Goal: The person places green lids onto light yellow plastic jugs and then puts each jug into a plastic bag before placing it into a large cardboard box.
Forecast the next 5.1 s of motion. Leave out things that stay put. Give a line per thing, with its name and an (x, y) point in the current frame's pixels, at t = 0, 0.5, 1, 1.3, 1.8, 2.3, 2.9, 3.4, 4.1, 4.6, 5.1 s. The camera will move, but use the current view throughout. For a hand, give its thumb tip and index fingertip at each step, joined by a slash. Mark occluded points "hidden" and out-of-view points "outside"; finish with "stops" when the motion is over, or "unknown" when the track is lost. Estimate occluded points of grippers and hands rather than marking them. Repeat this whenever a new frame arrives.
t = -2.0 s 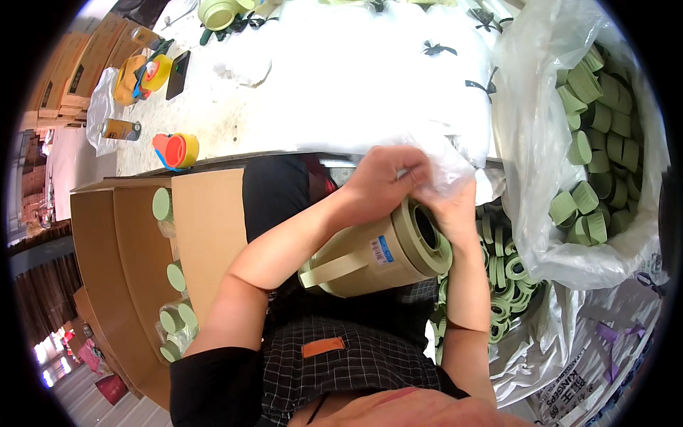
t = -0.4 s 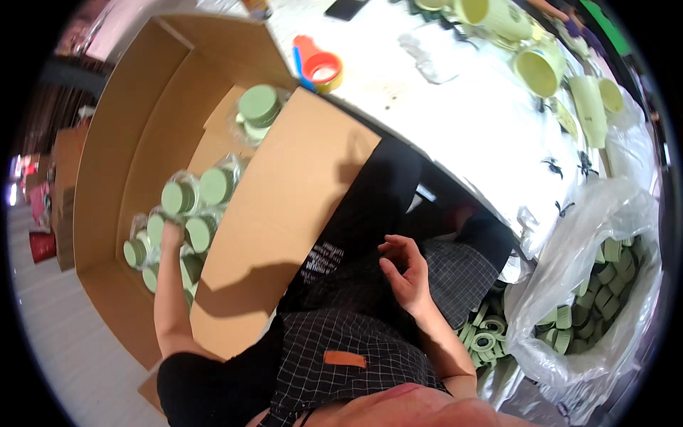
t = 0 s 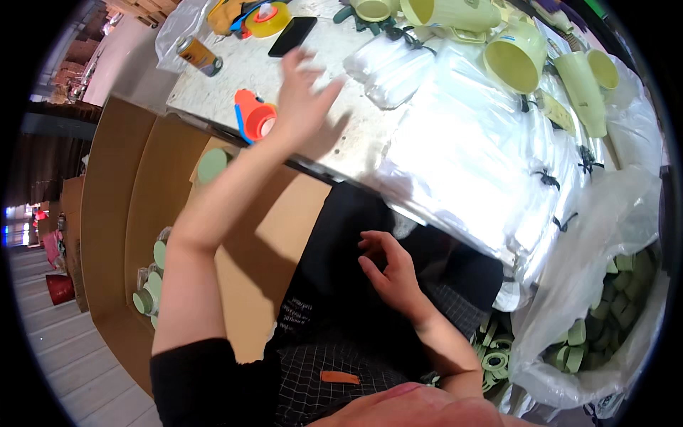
light yellow plastic jug: (375, 9) outside (388, 340) (343, 292) (427, 280) (405, 288) (422, 290) (406, 287) (402, 333) (416, 328) (415, 327)
green cup-shaped cap: hidden hidden (572, 365) (567, 350) (516, 384) (454, 382) (396, 359) (357, 340) (345, 349) (343, 337) (341, 326)
green ring-shaped lid: hidden hidden hidden hidden hidden hidden hidden (452, 317) (463, 345) (471, 318) (474, 329)
left hand: (333, 81)/(299, 50) outside/(311, 2) (367, 339)/(364, 285) (297, 246)/(305, 241) (349, 217)/(365, 210) (329, 196)/(338, 173) (421, 312)/(433, 257) (378, 304)/(388, 278) (384, 321)/(409, 306) (390, 350)/(403, 321) (400, 392)/(424, 374)
right hand: (364, 259)/(367, 236) (379, 250)/(380, 235) (392, 324)/(385, 293) (554, 327)/(568, 332) (518, 351)/(516, 303) (410, 390)/(458, 378) (430, 292)/(434, 296) (479, 334)/(486, 323) (438, 394)/(463, 354) (462, 350)/(475, 319) (466, 348)/(481, 321)

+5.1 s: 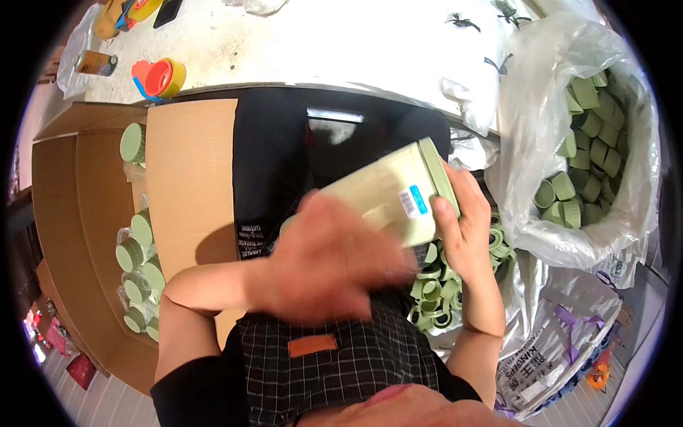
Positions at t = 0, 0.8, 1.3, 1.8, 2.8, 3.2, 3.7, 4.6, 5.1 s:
light yellow plastic jug: (374, 203) (365, 194) (365, 194) (365, 194) (283, 157) (111, 221) (147, 234) hidden hidden
green cup-shaped cap: (288, 227) (291, 238) (291, 238) (291, 238) (294, 242) (111, 239) (149, 242) hidden hidden
green ring-shaped lid: (440, 181) (425, 172) (425, 172) (425, 172) (271, 90) hidden hidden hidden hidden
clear plastic bag: hidden (362, 62) (435, 101) (448, 108) (273, 148) (111, 215) (148, 228) hidden hidden
light yellow plastic jug: hidden hidden (492, 17) (492, 17) (492, 17) (492, 17) (492, 17) (372, 219) (365, 161)
left hand: (371, 267)/(386, 228) (383, 42)/(381, 49) (445, 95)/(446, 104) (439, 86)/(443, 97) (243, 226)/(223, 202) (122, 248)/(128, 241) (142, 251)/(139, 249) (336, 163)/(337, 154) (284, 145)/(303, 138)
right hand: (434, 195)/(440, 162) (455, 136)/(444, 127) (457, 111)/(454, 108) (466, 113)/(466, 106) (304, 250)/(302, 203) (225, 284)/(194, 259) (370, 137)/(391, 104) (533, 196)/(531, 183) (560, 190)/(569, 205)

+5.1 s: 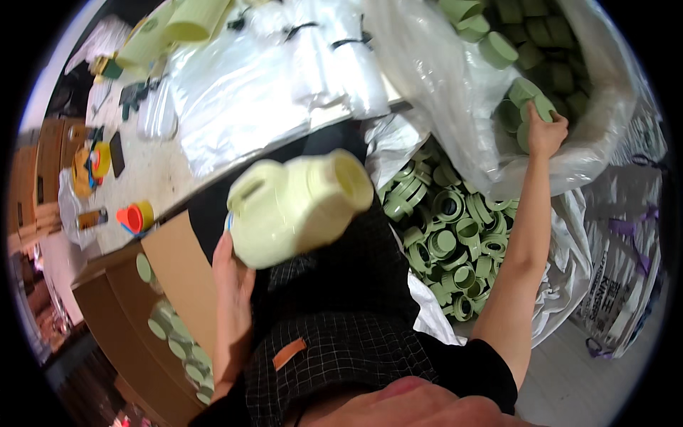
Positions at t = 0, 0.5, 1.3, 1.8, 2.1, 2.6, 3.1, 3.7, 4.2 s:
light yellow plastic jug: (293, 208) (258, 214) (293, 213) (283, 219) (300, 234) (316, 251) (329, 236) (345, 216) (319, 247)
green cup-shaped cap: (537, 107) (350, 185) (300, 254) (278, 285) (268, 295) hidden hidden hidden (248, 275)
green ring-shaped lid: hidden hidden hidden (412, 194) (386, 209) (317, 225) (323, 230) (343, 199) (341, 210)
left hand: (224, 231)/(241, 216) (189, 263)/(191, 238) (271, 248)/(235, 194) (235, 245)/(236, 224) (250, 256)/(253, 231) (270, 266)/(270, 241) (286, 280)/(272, 244) (251, 327)/(266, 298) (250, 124)/(252, 128)
right hand: (526, 103)/(549, 113) (355, 196)/(359, 146) (383, 199)/(393, 194) (434, 186)/(428, 180) (384, 212)/(398, 190) (335, 272)/(325, 220) (319, 257)/(323, 209) (340, 186)/(337, 156) (338, 179)/(329, 159)

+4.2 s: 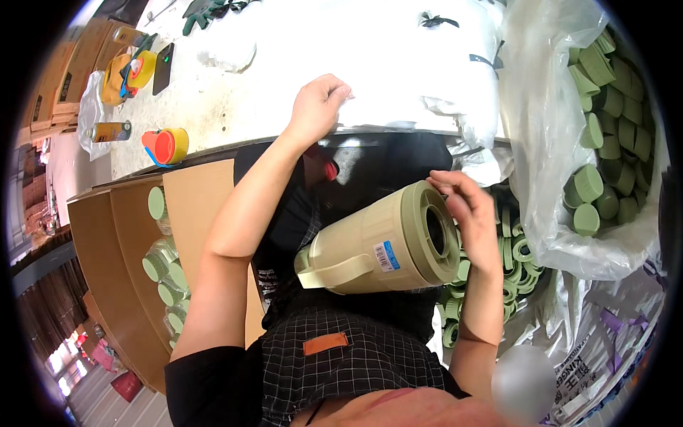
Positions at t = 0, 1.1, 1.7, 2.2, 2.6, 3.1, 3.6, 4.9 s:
light yellow plastic jug: (368, 246) (364, 243) (117, 255) (168, 213) hidden hidden hidden hidden
green cup-shaped cap: (303, 263) hidden (135, 309) (144, 211) hidden hidden hidden hidden
green ring-shaped lid: (431, 232) (400, 217) hidden hidden hidden hidden hidden hidden
clear plastic bag: (352, 98) (389, 219) (109, 253) (171, 216) hidden hidden hidden hidden
light yellow plastic jug: outside outside outside outside outside (212, 10) (376, 233) (378, 244)
green cup-shaped cap: hidden hidden hidden hidden hidden (583, 189) (375, 198) (294, 271)
left hand: (348, 92)/(347, 95) (325, 272)/(304, 232) (153, 274)/(153, 262) (162, 248)/(151, 249) (219, 36)/(195, 26) (149, 42)/(148, 40) (156, 183)/(176, 143) (308, 247)/(312, 215)
right hand: (443, 200)/(437, 174) (384, 278)/(390, 252) (192, 332)/(152, 300) (296, 254)/(287, 235) (461, 142)/(468, 121) (586, 179)/(605, 185) (429, 234)/(432, 193) (434, 239)/(455, 224)

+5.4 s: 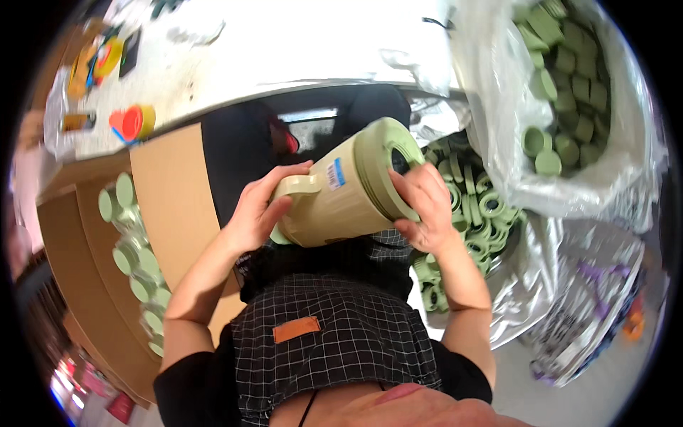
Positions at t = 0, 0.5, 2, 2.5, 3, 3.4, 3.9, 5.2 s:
light yellow plastic jug: (336, 197) (344, 199) (335, 190) (336, 181) (336, 181) (336, 176) (120, 197) hidden
green cup-shaped cap: (279, 233) hidden (270, 222) (280, 226) (280, 226) (239, 233) (193, 242) hidden
green ring-shaped lid: (391, 169) (408, 168) (397, 170) (380, 156) (380, 156) (366, 153) hidden hidden
clear plastic bag: hidden hidden (316, 51) (388, 80) (382, 96) (364, 147) (106, 209) hidden
left hand: (292, 192)/(307, 167) (311, 208)/(309, 178) (320, 55)/(318, 51) (363, 57)/(368, 68) (337, 69)/(341, 74) (311, 199)/(303, 146) (157, 258)/(138, 251) (164, 52)/(143, 44)
right hand: (387, 226)/(388, 170) (392, 208)/(393, 162) (385, 137)/(366, 109) (376, 85)/(381, 77) (438, 98)/(443, 99) (380, 199)/(383, 181) (219, 267)/(179, 217) (409, 155)/(413, 142)

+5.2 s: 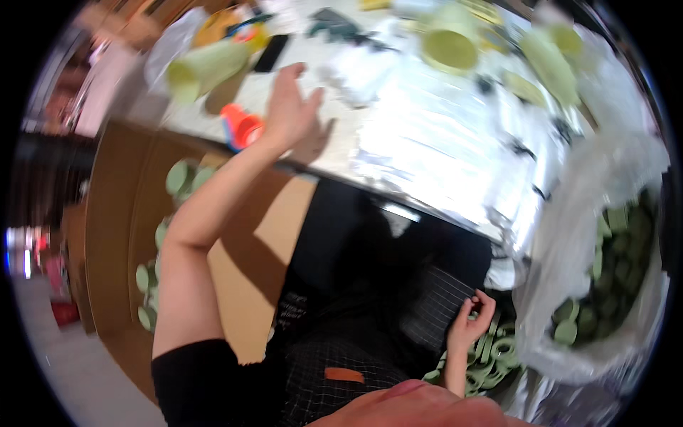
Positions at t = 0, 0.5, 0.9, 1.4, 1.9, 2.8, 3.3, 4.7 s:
light yellow plastic jug: (449, 38) (476, 44) (501, 179) (495, 275) (499, 379) (534, 389) (515, 324) (482, 361)
green cup-shaped cap: hidden hidden (569, 321) (528, 282) (507, 336) (423, 325) hidden (360, 329)
green ring-shaped lid: hidden hidden hidden hidden hidden hidden (445, 310) (550, 351)
left hand: (328, 92)/(312, 68) (442, 18)/(441, 26) (382, 122)/(385, 118) (363, 177)/(378, 168) (360, 219)/(379, 218) (371, 245)/(378, 241) (411, 323)/(437, 268) (382, 296)/(388, 265)
right hand: (471, 300)/(479, 291) (506, 307)/(524, 302) (576, 304)/(574, 307) (552, 301)/(544, 273) (508, 355)/(540, 318) (441, 317)/(430, 299) (446, 313)/(455, 312) (557, 379)/(561, 359)

